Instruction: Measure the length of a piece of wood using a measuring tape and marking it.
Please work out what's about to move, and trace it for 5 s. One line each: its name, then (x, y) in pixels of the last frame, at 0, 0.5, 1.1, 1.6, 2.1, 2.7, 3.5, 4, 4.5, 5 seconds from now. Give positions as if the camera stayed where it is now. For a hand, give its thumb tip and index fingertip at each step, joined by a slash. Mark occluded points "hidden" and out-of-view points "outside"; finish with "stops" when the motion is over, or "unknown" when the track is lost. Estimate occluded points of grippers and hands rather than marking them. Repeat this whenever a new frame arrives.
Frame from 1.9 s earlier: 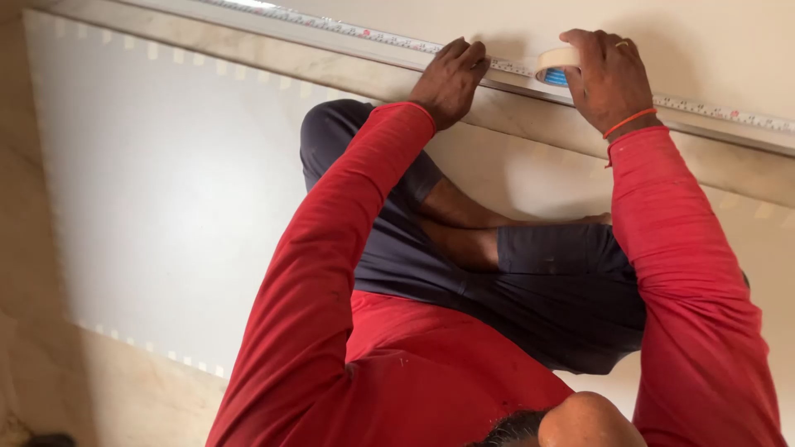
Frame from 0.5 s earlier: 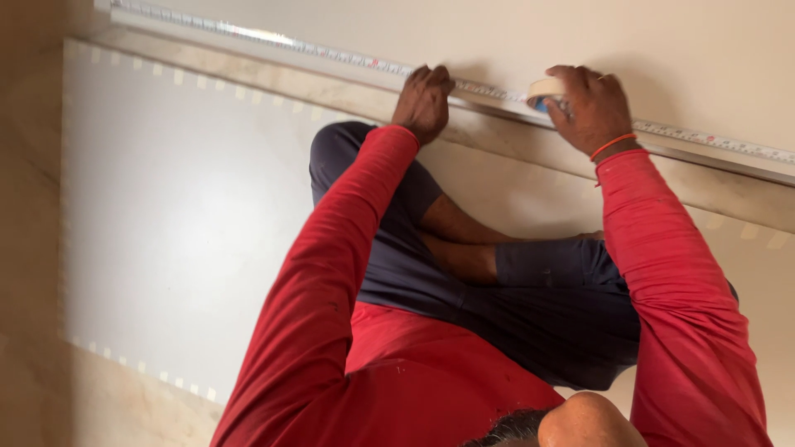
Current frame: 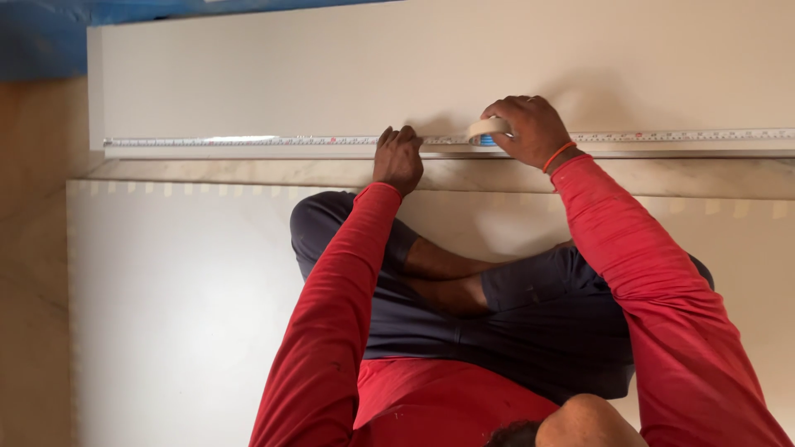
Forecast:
roll of beige masking tape: (488, 132) (492, 129) (491, 129) (490, 129) (485, 131) (489, 131) (483, 135) (481, 131) (475, 133) (463, 138)
left hand: (412, 148)/(422, 142) (412, 145)/(423, 142) (410, 147)/(423, 143) (413, 147)/(422, 142) (408, 147)/(420, 139) (425, 148)/(438, 140) (425, 151)/(434, 145) (426, 147)/(432, 148) (421, 151)/(432, 140) (263, 296)/(245, 279)
right hand: (492, 133)/(488, 119) (500, 130)/(494, 116) (499, 130)/(496, 116) (487, 134)/(486, 115) (494, 136)/(488, 124) (481, 144)/(480, 117) (474, 138)/(478, 122) (467, 138)/(476, 123) (469, 136)/(473, 124) (461, 140)/(462, 126)

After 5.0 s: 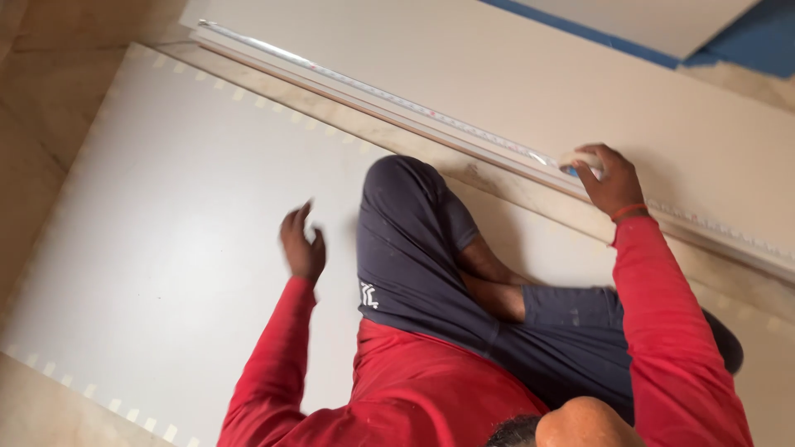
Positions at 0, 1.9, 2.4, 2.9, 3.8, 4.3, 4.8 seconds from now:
roll of beige masking tape: (580, 164) (572, 171) (569, 173) (561, 160) (560, 182) stops
right hand: (578, 164)/(583, 153) (567, 163)/(579, 159) (558, 173)/(570, 166) (545, 175)/(553, 164) (549, 181)/(558, 175) stops

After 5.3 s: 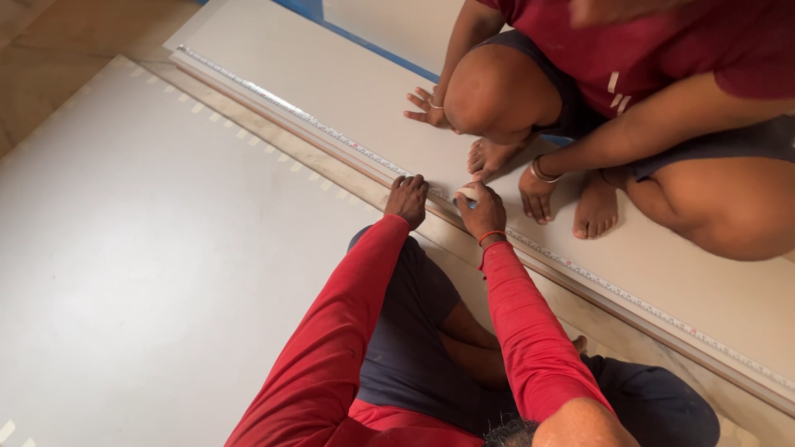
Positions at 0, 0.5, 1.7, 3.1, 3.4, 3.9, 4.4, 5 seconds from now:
roll of beige masking tape: (467, 197) (468, 196) (468, 206) (530, 235) (519, 233) (523, 240) stops
right hand: (458, 194)/(466, 189) (458, 194)/(466, 189) (464, 211)/(470, 202) (517, 240)/(509, 224) (514, 239)/(505, 226) (513, 244)/(506, 231) stops

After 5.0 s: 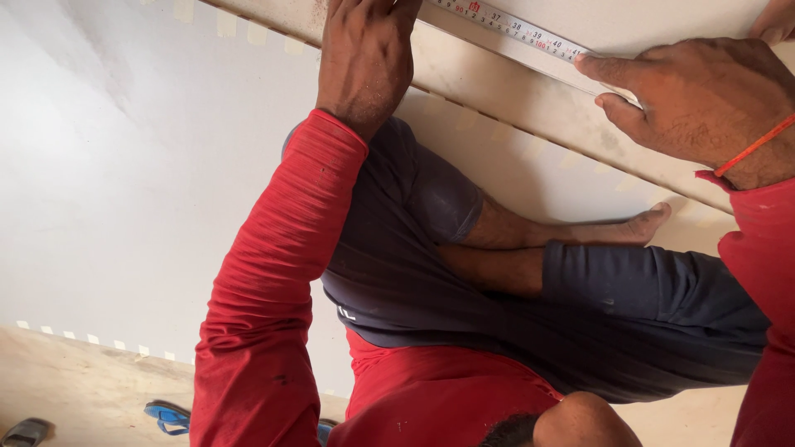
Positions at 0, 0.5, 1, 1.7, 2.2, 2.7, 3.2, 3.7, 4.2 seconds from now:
left hand: (386, 26)/outside (397, 35)/outside (407, 38)/outside (433, 39)/(464, 2) (462, 49)/(484, 12) (483, 56)/(498, 21) (495, 60)/(508, 24) (503, 64)/(519, 31) (522, 72)/(540, 39)

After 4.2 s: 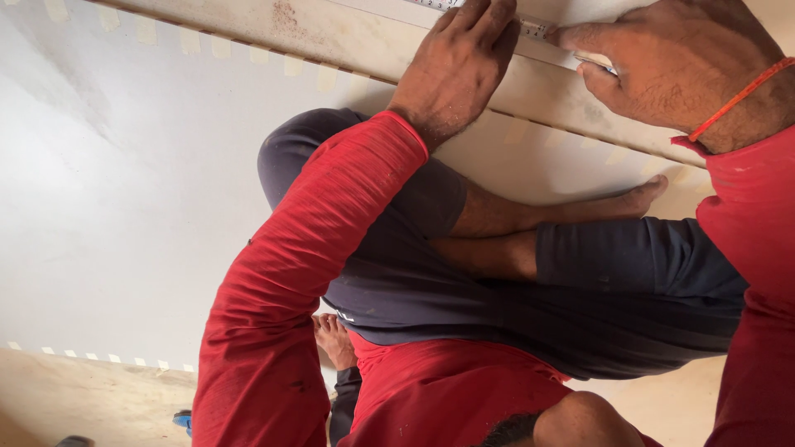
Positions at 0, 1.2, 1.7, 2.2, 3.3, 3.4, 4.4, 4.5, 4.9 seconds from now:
roll of beige masking tape: (600, 61) (613, 43) (614, 65) (607, 55) (608, 64) (610, 57) (613, 54) (615, 55) (607, 52)
left hand: (490, 56)/(504, 20) (495, 61)/(512, 18) (497, 60)/(516, 23) (507, 53)/(521, 30) (436, 36)/(449, 12) (454, 44)/(472, 13) (434, 17)/(439, 1) (409, 13)/outside (464, 41)/(479, 13)

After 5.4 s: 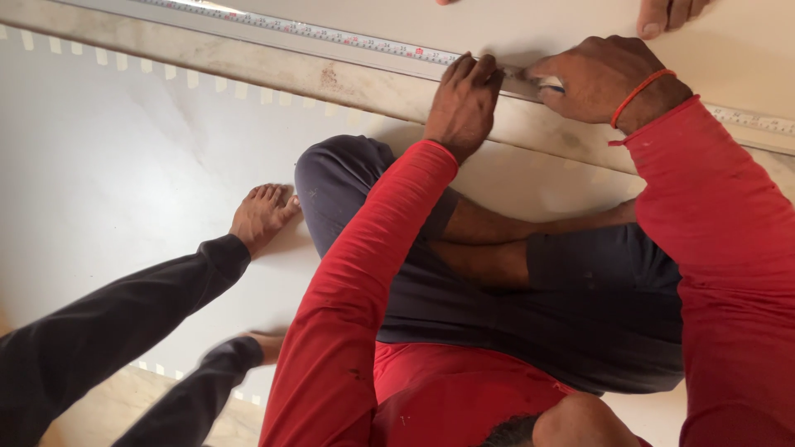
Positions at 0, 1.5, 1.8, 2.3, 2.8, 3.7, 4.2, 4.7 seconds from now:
roll of beige masking tape: (551, 84) (581, 98) (583, 98) (582, 98) (582, 97) (588, 93) (586, 90) (592, 86)
left hand: (490, 89)/(498, 75) (483, 85)/(497, 67) (480, 87)/(497, 69) (484, 87)/(497, 69) (521, 95)/(529, 81) (501, 87)/(516, 76) (500, 90)/(517, 77) (535, 96)/(546, 87)
right hand: (549, 96)/(539, 75) (578, 104)/(570, 84) (582, 105)/(569, 84) (583, 104)/(570, 85) (585, 104)/(571, 86) (588, 102)/(574, 81) (585, 102)/(573, 82) (585, 98)/(576, 71)

